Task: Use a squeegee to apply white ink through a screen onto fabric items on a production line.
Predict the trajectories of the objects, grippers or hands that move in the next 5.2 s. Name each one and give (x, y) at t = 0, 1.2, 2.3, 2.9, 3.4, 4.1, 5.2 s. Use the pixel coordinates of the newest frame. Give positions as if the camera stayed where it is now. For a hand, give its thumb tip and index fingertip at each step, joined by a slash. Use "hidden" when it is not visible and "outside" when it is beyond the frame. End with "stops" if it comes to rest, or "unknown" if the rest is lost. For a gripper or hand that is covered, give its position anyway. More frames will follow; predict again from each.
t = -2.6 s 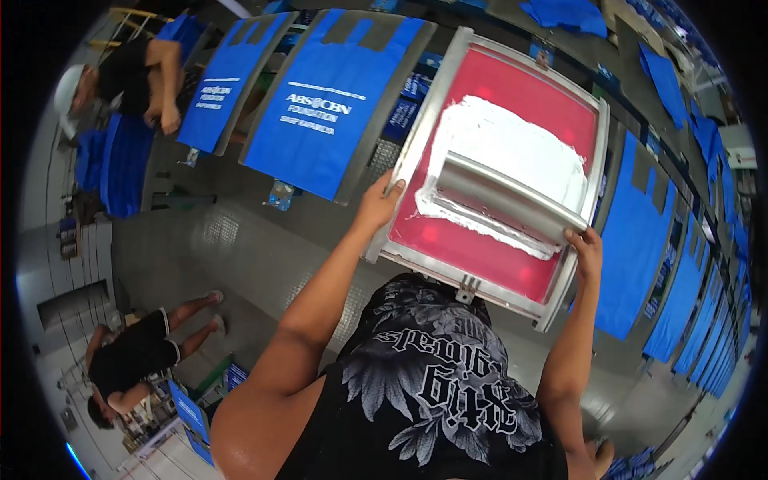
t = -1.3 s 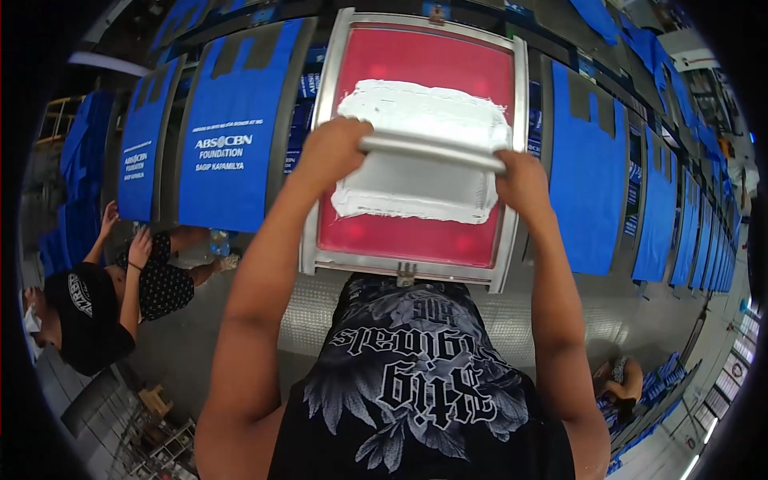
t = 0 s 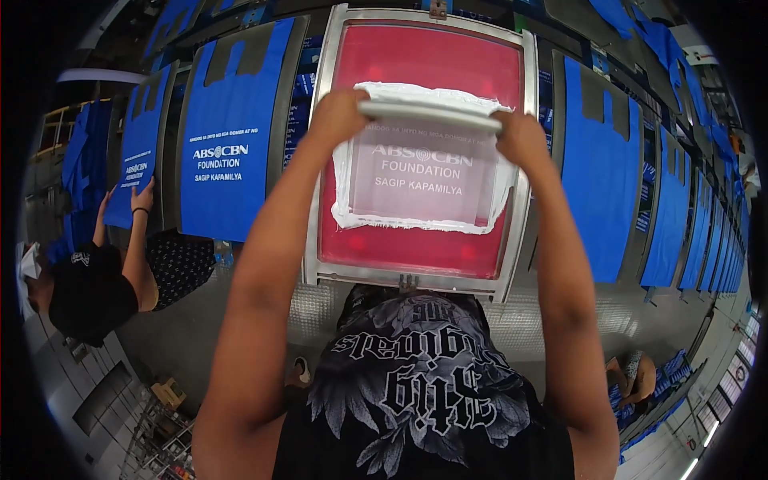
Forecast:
metal-framed red printing screen: (422, 146) (418, 153) (440, 163) (551, 191) (593, 199) (592, 203) (597, 190)
metal-handled squeegee: (428, 116) (417, 86) (424, 199) (548, 223) (591, 216) (591, 218) (596, 239)
left hand: (376, 118)/(367, 104) (411, 293)/(408, 306) (342, 231)/(345, 233) (426, 225)/(412, 208) (515, 226)/(498, 212) (516, 222)/(493, 206) (552, 244)/(565, 229)
right hand: (504, 135)/(493, 119) (493, 100)/(475, 80) (501, 221)/(505, 202) (605, 248)/(606, 236) (631, 237)/(631, 226) (631, 238)/(629, 229) (626, 252)/(626, 236)

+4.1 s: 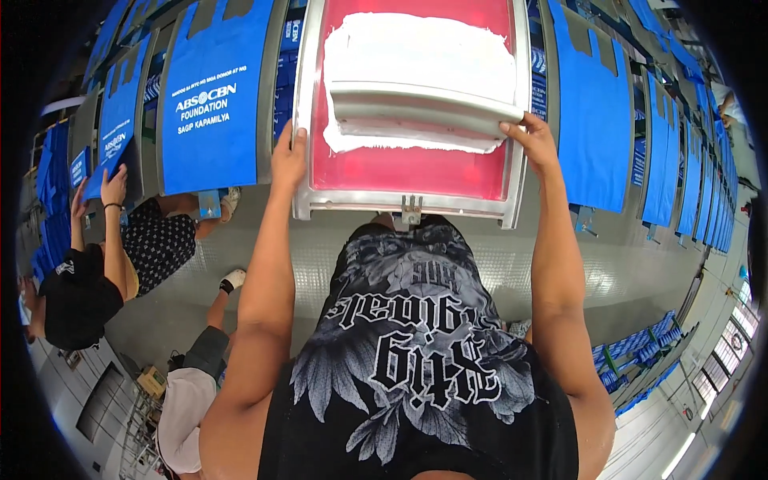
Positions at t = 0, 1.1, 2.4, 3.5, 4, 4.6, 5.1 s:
metal-framed red printing screen: (415, 86) (423, 72) (423, 72) (415, 81) (430, 86) (503, 92) (582, 131)
metal-handled squeegee: (426, 108) (422, 126) (427, 42) (406, 138) (427, 123) (502, 114) (584, 151)
left hand: (302, 128)/(290, 121) (347, 141)/(355, 118) (373, 47)/(363, 34) (418, 227)/(416, 243) (386, 215)/(369, 217) (329, 128)/(321, 116) (500, 146)/(481, 132)
right hand: (504, 125)/(504, 117) (500, 146)/(489, 121) (503, 61)/(488, 48) (473, 154)/(451, 134) (485, 139)/(489, 124) (559, 142)/(557, 137) (625, 173)/(620, 161)

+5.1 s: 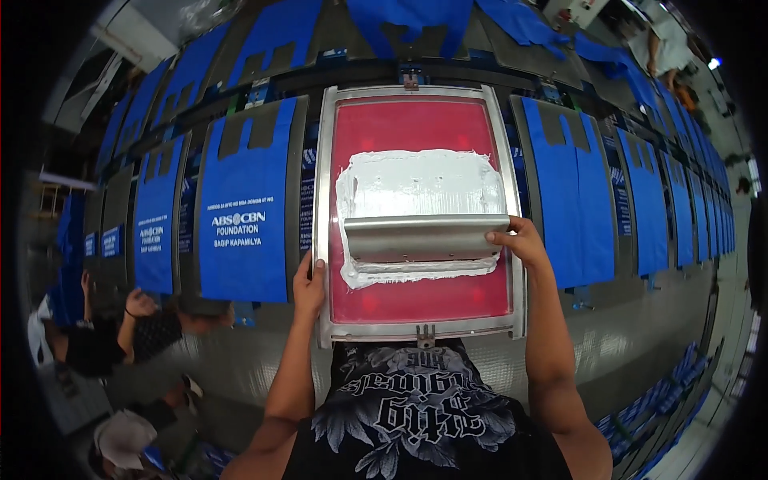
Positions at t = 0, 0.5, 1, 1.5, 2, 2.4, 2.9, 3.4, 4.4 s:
metal-handled squeegee: (426, 235) (428, 231) (431, 232) (428, 267) (426, 279) (422, 180) (419, 190) (424, 225) (406, 147)
left hand: (321, 260)/(315, 250) (323, 253)/(317, 245) (326, 252)/(319, 245) (369, 275)/(371, 260) (360, 301)/(366, 278) (375, 186)/(367, 173) (373, 197)/(367, 183) (369, 235)/(369, 220) (435, 340)/(434, 355)
right hand: (490, 239)/(490, 226) (489, 233)/(492, 222) (492, 238)/(493, 225) (497, 272)/(485, 258) (497, 278)/(485, 264) (488, 184)/(473, 169) (485, 195)/(473, 181) (489, 231)/(477, 217) (465, 148)/(448, 135)

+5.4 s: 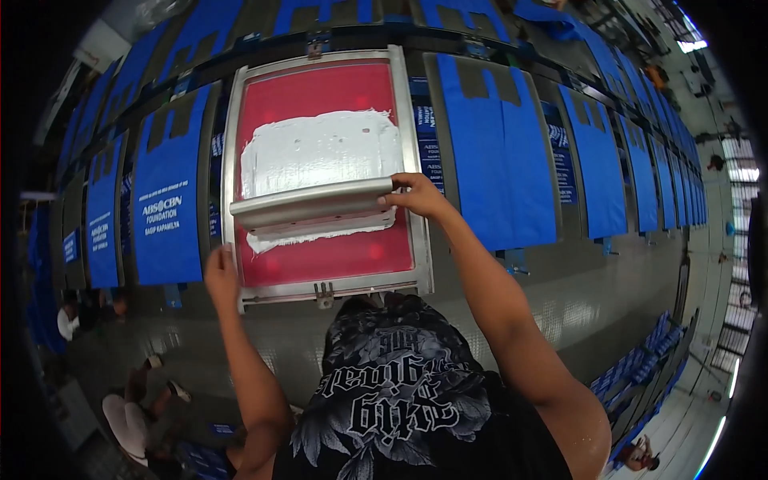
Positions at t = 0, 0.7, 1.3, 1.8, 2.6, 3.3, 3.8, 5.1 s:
metal-framed red printing screen: (324, 176) (479, 168) (484, 169) stops
metal-handled squeegee: (316, 203) (494, 192) (497, 181) (498, 184) (503, 194) (513, 229) (510, 207) (485, 112)
left hand: (229, 247)/(229, 247) (394, 217)/(379, 210) (416, 211)/(399, 207) (421, 210)/(396, 202) (455, 214)/(460, 194) (465, 240)/(470, 225) (461, 216)/(463, 200) (523, 280)/(520, 296)
right hand: (382, 205)/(382, 192) (551, 198)/(547, 187) (551, 186)/(546, 177) (550, 187)/(545, 178) (547, 199)/(539, 188) (558, 226)/(545, 213) (558, 209)/(546, 197) (531, 118)/(512, 103)

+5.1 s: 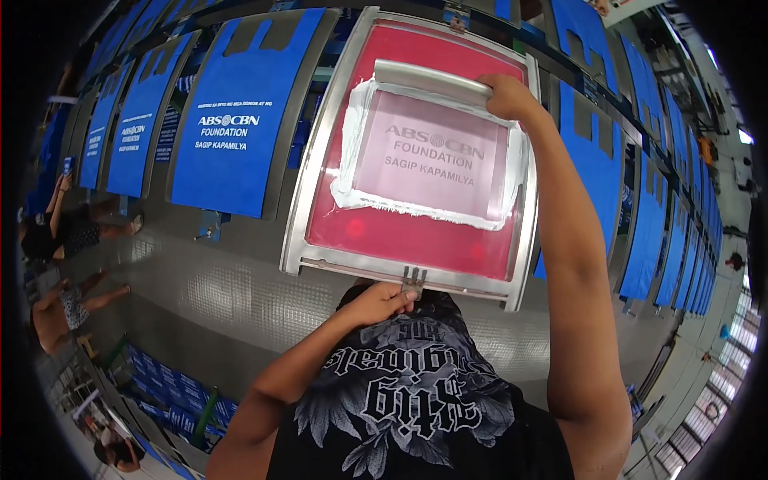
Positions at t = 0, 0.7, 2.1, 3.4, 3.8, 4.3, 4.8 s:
metal-framed red printing screen: (426, 154) (418, 156) (562, 207) stops
metal-handled squeegee: (434, 84) (419, 204) (576, 229) (573, 237) (591, 246) (577, 279) (581, 248)
left hand: (415, 294)/(410, 311) (401, 277)/(391, 297) (507, 235)/(494, 224) (518, 226)/(497, 210) (559, 237)/(563, 225) (536, 284)/(548, 264) (546, 244)/(552, 230)
right hand: (494, 102)/(477, 81) (495, 228)/(496, 207) (613, 247)/(611, 237) (610, 253)/(609, 242) (619, 261)/(616, 251) (607, 288)/(606, 275) (613, 261)/(607, 248)

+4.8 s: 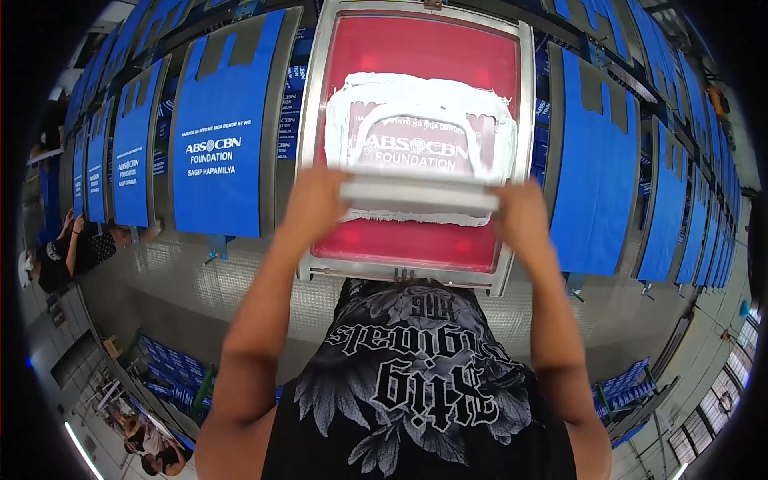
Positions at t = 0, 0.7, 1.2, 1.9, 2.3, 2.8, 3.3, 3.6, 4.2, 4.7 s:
metal-framed red printing screen: (419, 144) (419, 144) (419, 144) (419, 144) (420, 146) (420, 137) (413, 139) (438, 150) (573, 182) (564, 180)
metal-handled squeegee: (419, 196) (417, 224) (417, 232) (429, 75) (419, 69) (399, 232) (414, 178) (453, 196) (594, 222) (589, 211)
left hand: (344, 198)/(350, 178) (347, 220)/(355, 201) (348, 230)/(356, 210) (388, 275)/(373, 278) (418, 293)/(414, 308) (414, 279)/(403, 297) (285, 195)/(278, 191) (302, 206)/(299, 192) (516, 225)/(505, 211) (515, 209)/(496, 196)
right hand: (507, 213)/(491, 192) (491, 242)/(480, 223) (492, 247)/(479, 226) (511, 97)/(496, 75) (488, 85)/(468, 64) (465, 253)/(457, 225) (485, 196)/(486, 183) (528, 215)/(529, 198) (635, 244)/(635, 226) (631, 233)/(631, 216)

